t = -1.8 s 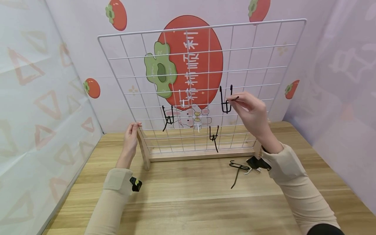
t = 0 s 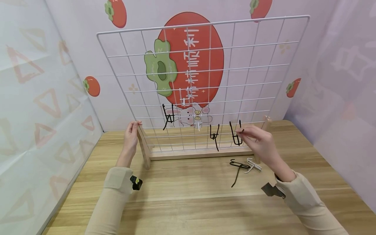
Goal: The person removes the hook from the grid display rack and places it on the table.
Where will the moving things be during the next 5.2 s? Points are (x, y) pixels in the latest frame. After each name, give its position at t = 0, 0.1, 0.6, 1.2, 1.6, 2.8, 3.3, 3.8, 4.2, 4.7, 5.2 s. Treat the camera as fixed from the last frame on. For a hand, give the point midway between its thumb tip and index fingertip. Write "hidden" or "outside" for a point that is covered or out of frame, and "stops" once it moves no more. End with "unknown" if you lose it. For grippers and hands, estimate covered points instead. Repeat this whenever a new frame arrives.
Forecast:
black wire hook: (237, 136) (237, 138) (237, 146) (235, 155) (233, 161) (227, 167) (226, 167) (223, 165) (223, 165) (223, 167) (222, 168)
right hand: (240, 135) (240, 136) (238, 143) (235, 154) (234, 160) (225, 166) (223, 166) (222, 167) (222, 169) (222, 171) (219, 173)

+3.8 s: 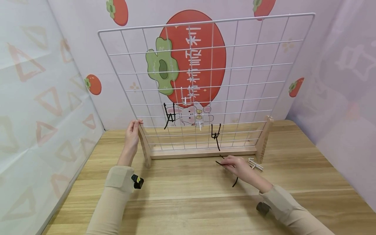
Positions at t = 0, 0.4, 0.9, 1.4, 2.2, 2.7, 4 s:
right hand: (223, 166) (223, 168) (223, 170) (221, 173) (220, 179) (221, 181) (222, 163)

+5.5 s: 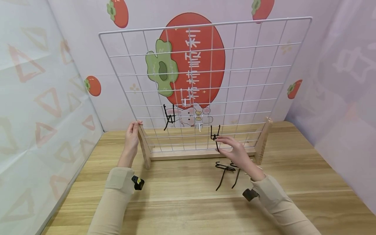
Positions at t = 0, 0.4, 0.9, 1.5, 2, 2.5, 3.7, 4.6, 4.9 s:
black wire hook: (215, 136) (215, 136) (215, 137) (215, 138) (215, 138) (214, 139) (217, 134) (215, 145) (214, 149)
right hand: (218, 146) (217, 148) (215, 148) (216, 144) (216, 141) (216, 137) (219, 133) (217, 144) (215, 148)

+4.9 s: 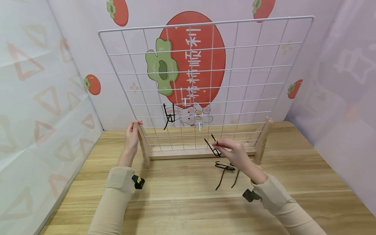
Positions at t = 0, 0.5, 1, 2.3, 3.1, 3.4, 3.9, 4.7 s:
black wire hook: (214, 148) (212, 153) (211, 157) (209, 165) (210, 167) (208, 167) (207, 169) (206, 171)
right hand: (215, 148) (211, 151) (210, 155) (207, 163) (207, 166) (206, 169) (204, 173) (202, 181)

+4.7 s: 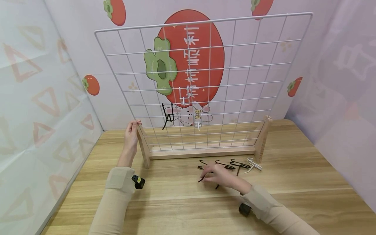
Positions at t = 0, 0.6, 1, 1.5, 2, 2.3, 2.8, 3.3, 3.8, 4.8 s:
right hand: (202, 181) (203, 183) (202, 178) (202, 173) (202, 163) (202, 157) (203, 148) (203, 138) (202, 133) (197, 131)

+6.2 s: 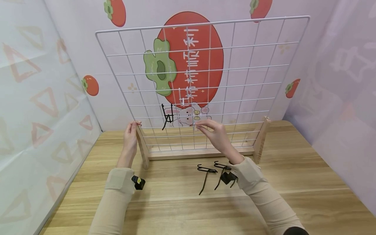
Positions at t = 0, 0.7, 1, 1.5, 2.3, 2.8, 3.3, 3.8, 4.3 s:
small white hook: (197, 122) (198, 120) (197, 121) (197, 126) (196, 138) (194, 145) (194, 153) (193, 159) (193, 163)
right hand: (196, 126) (198, 123) (198, 125) (197, 129) (197, 142) (196, 150) (195, 156) (193, 163) (193, 167)

